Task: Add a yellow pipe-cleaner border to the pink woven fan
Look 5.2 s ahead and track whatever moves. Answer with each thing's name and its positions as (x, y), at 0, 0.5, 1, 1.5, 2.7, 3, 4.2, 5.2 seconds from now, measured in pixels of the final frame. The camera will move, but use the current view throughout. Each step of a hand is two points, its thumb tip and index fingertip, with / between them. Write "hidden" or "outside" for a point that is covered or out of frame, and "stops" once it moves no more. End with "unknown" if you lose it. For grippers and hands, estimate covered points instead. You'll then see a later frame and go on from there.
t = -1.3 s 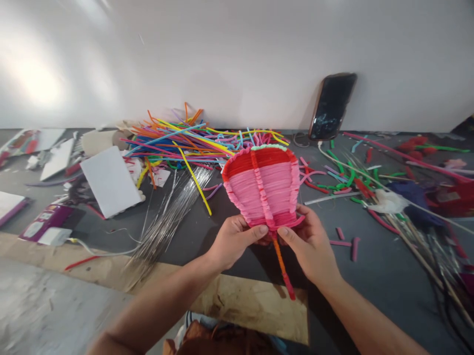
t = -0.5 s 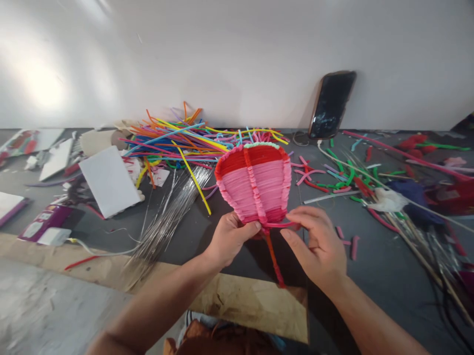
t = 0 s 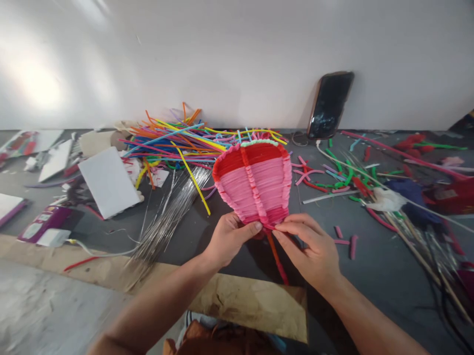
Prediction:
pink and red woven pipe-cleaner fan: (254, 187) (254, 189) (252, 187) (264, 188) (250, 182) (256, 182) (258, 189) (265, 192)
left hand: (265, 224)/(265, 224) (262, 224)/(262, 226) (262, 222)/(261, 225) (270, 236)/(268, 222) (259, 217)/(258, 216) (262, 221)/(260, 218) (262, 223)/(261, 220) (263, 228)/(265, 227)
right hand: (279, 232)/(275, 229) (274, 227)/(275, 236) (277, 225)/(277, 229) (278, 227)/(278, 228) (281, 228)/(276, 228) (274, 232)/(278, 242) (277, 236)/(272, 232) (276, 228)/(272, 227)

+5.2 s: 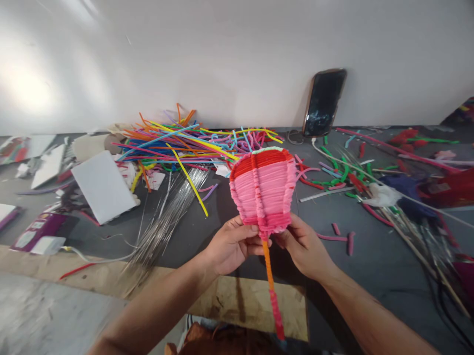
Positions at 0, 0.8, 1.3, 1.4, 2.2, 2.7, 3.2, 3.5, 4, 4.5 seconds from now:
pink and red woven pipe-cleaner fan: (261, 192) (262, 191) (261, 189) (267, 188) (270, 187) (284, 183) (272, 192) (266, 192) (264, 195) (262, 197)
left hand: (261, 228)/(262, 228) (261, 227)/(261, 228) (261, 227)/(262, 226) (266, 231)/(265, 228) (265, 229)/(264, 228) (276, 240)/(271, 236) (253, 216)/(255, 223) (260, 223)/(261, 225) (259, 223)/(261, 227) (254, 218)/(257, 216)
right hand: (274, 228)/(270, 227) (272, 234)/(269, 231) (274, 233)/(266, 223) (272, 232)/(268, 229) (272, 230)/(267, 223) (278, 222)/(274, 222) (272, 230)/(265, 221) (268, 233)/(262, 227) stops

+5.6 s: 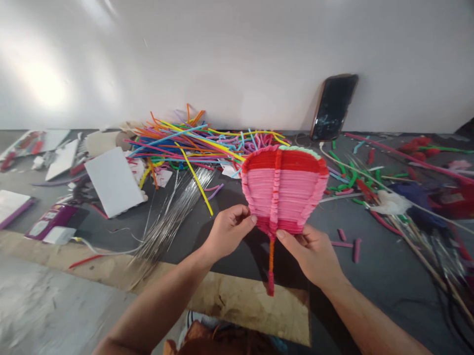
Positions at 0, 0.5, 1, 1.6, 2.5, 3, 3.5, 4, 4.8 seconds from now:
pink and red woven pipe-cleaner fan: (278, 191) (281, 191) (281, 189) (276, 193) (272, 194) (270, 197) (267, 200) (274, 192) (277, 190)
left hand: (260, 217)/(253, 226) (262, 222)/(259, 221) (263, 224)/(261, 224) (263, 225)/(258, 231) (254, 213)/(251, 223) (249, 208)/(247, 217) (245, 201)/(245, 207) (271, 229)/(269, 228) (270, 227)/(263, 233)
right hand: (278, 232)/(273, 228) (282, 228)/(278, 219) (279, 230)/(273, 222) (278, 230)/(272, 222) (276, 231)/(271, 225) (272, 235)/(267, 231) (270, 237)/(265, 235) (280, 228)/(271, 226) (273, 233)/(268, 236)

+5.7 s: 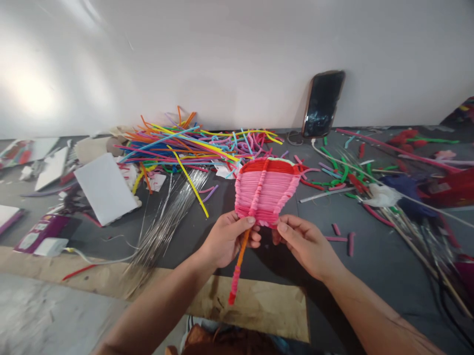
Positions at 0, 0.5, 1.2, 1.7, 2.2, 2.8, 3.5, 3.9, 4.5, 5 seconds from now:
pink and red woven pipe-cleaner fan: (262, 192) (265, 189) (267, 183) (275, 186) (273, 186) (276, 184) (267, 192) (303, 186) (264, 177) (274, 180)
left hand: (258, 218)/(255, 226) (268, 236)/(263, 226) (260, 224)/(255, 222) (266, 228)/(264, 231) (268, 232)/(267, 234) (259, 223)/(263, 225) (263, 228)/(261, 227) (260, 225)/(280, 257) (264, 233)/(263, 233) (272, 239)/(270, 233)
right hand: (277, 225)/(273, 231) (279, 222)/(278, 227) (293, 219)/(295, 221) (274, 223)/(272, 231) (273, 225)/(272, 233) (277, 222)/(275, 229) (277, 222)/(274, 227) (283, 224)/(281, 231) (272, 229)/(269, 221) (273, 229)/(270, 227)

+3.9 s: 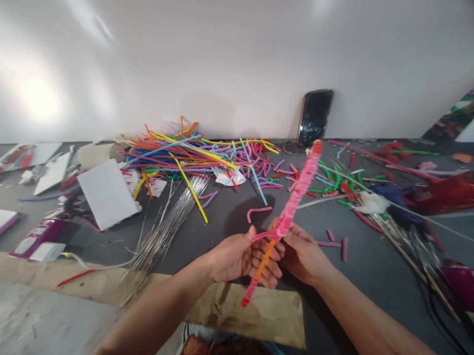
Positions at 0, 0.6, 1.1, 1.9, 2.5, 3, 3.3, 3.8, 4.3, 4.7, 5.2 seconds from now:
pink and red woven pipe-cleaner fan: (298, 192) (262, 183) (272, 187) (257, 205) (255, 195) (252, 199) (244, 192) (250, 193) (249, 193) stops
left hand: (258, 229)/(277, 261) (262, 236)/(262, 238) (270, 243)/(268, 237) (259, 223)/(263, 230) (260, 229)/(262, 230) (259, 228)/(262, 228) (259, 226)/(260, 223) (262, 232)/(267, 227) (263, 232)/(266, 230) (258, 228)/(259, 223) (257, 228)/(257, 218)
right hand: (280, 228)/(278, 236) (270, 233)/(267, 226) (271, 233)/(268, 232) (273, 240)/(272, 245) (276, 234)/(271, 233) (278, 232)/(274, 231) (274, 229)/(272, 234) (266, 237)/(274, 249) (270, 230)/(277, 247) (276, 238)/(263, 235) (274, 247)/(259, 240)

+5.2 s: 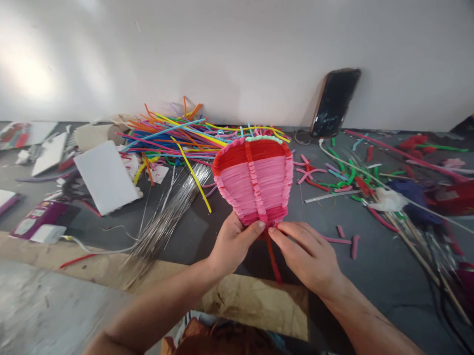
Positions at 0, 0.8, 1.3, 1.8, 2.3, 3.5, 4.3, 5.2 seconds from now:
pink and red woven pipe-cleaner fan: (255, 181) (258, 183) (258, 185) (260, 184) (263, 190) (257, 185) (261, 187) (253, 185)
left hand: (266, 221)/(265, 210) (269, 223)/(268, 217) (268, 224)/(266, 220) (271, 226)/(271, 223) (269, 224)/(271, 224) (266, 218)/(265, 220) (269, 222)/(267, 223) (268, 221)/(263, 213)
right hand: (281, 241)/(266, 234) (289, 229)/(275, 227) (284, 226)/(282, 231) (283, 226)/(284, 226) (283, 227)/(278, 227) (285, 219)/(285, 233) (283, 228)/(277, 226) (283, 223)/(279, 220)

